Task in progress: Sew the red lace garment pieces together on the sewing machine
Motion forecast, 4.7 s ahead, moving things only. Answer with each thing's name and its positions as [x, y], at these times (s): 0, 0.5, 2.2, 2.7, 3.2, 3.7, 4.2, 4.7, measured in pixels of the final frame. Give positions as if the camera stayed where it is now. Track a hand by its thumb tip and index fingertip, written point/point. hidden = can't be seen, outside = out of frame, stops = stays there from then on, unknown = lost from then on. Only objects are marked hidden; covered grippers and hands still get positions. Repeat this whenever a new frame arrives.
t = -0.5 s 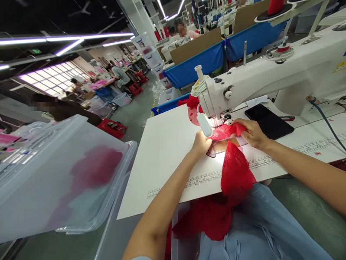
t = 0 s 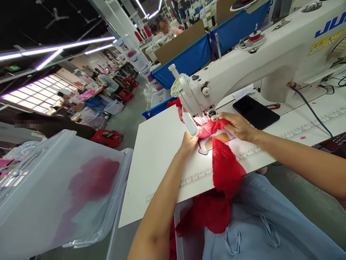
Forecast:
red lace garment piece: [210, 129] [212, 132] [221, 141] [220, 141] [219, 140] [218, 140] stops

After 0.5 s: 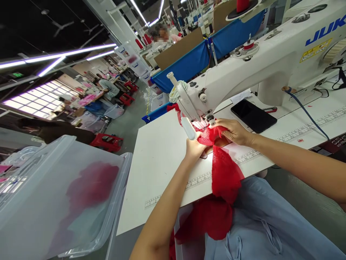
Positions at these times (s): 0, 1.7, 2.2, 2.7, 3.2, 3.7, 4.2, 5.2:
red lace garment piece: [211, 136] [220, 145] [218, 145] [218, 143] [217, 144] [216, 143] [216, 141] [208, 134]
left hand: [211, 141]/[206, 141] [205, 146]/[211, 140] [204, 145]/[210, 139] [209, 151]/[211, 138] [220, 160]/[211, 140] [217, 156]/[210, 139] [221, 160]/[211, 141] [201, 144]/[212, 141]

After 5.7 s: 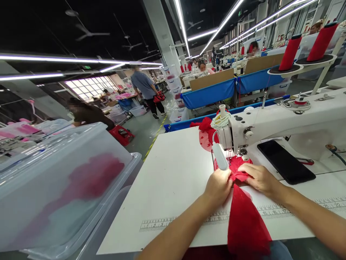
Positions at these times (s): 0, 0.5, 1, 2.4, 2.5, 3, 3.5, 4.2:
left hand: [227, 177]/[229, 184] [230, 176]/[228, 185] [234, 182]/[230, 190] [233, 179]/[239, 181] [232, 178]/[239, 180] [233, 181]/[237, 182] [245, 197]/[238, 184] [251, 207]/[236, 182]
right hand: [240, 174]/[241, 178] [240, 180]/[235, 171] [239, 182]/[242, 185] [250, 176]/[244, 178] [250, 176]/[245, 179] [256, 178]/[246, 178] [258, 179]/[248, 179] [258, 177]/[249, 179]

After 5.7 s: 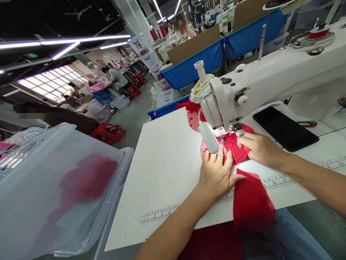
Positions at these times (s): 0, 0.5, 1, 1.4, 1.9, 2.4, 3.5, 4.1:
red lace garment piece: [234, 147] [231, 146] [230, 145] [229, 143] [228, 141] [227, 141] [226, 140] [226, 138]
red lace garment piece: [252, 200] [252, 200] [252, 200] [249, 195] [246, 194] [246, 192] [246, 191] [245, 189]
left hand: [244, 175]/[229, 152] [252, 185]/[232, 156] [251, 184]/[232, 155] [246, 176]/[229, 151] [249, 175]/[229, 149] [252, 181]/[231, 152] [247, 174]/[228, 150] [248, 176]/[228, 149]
right hand: [252, 146]/[243, 150] [248, 148]/[240, 152] [247, 145]/[244, 154] [247, 144]/[240, 151] [242, 148]/[236, 153] [241, 152]/[234, 155] [240, 149]/[232, 152] [240, 148]/[228, 146]

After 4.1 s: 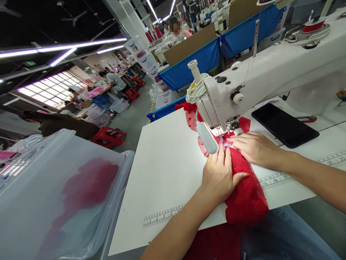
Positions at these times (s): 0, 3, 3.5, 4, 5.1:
red lace garment piece: [225, 136] [211, 138] stops
red lace garment piece: [245, 188] [234, 182] [234, 182] [234, 182] [236, 189]

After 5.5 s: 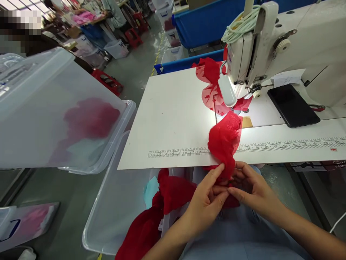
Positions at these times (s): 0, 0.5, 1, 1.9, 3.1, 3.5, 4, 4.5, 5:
red lace garment piece: [225, 141] [230, 143] [206, 131] [244, 146] [248, 139] [252, 143] [247, 144] [249, 144] [249, 146]
left hand: [227, 189]/[221, 162] [225, 190]/[230, 165] [190, 161]/[186, 141] [225, 151]/[224, 146] [243, 126]/[245, 131] [241, 143]/[229, 149] [237, 125]/[232, 126] [229, 128]/[238, 129] [230, 129]/[238, 129]
right hand: [231, 187]/[226, 169] [234, 185]/[229, 177] [271, 202]/[278, 211] [252, 139]/[253, 141] [262, 124]/[244, 133] [267, 128]/[267, 132] [249, 133]/[245, 137] [245, 110]/[249, 114] [247, 123]/[242, 126]

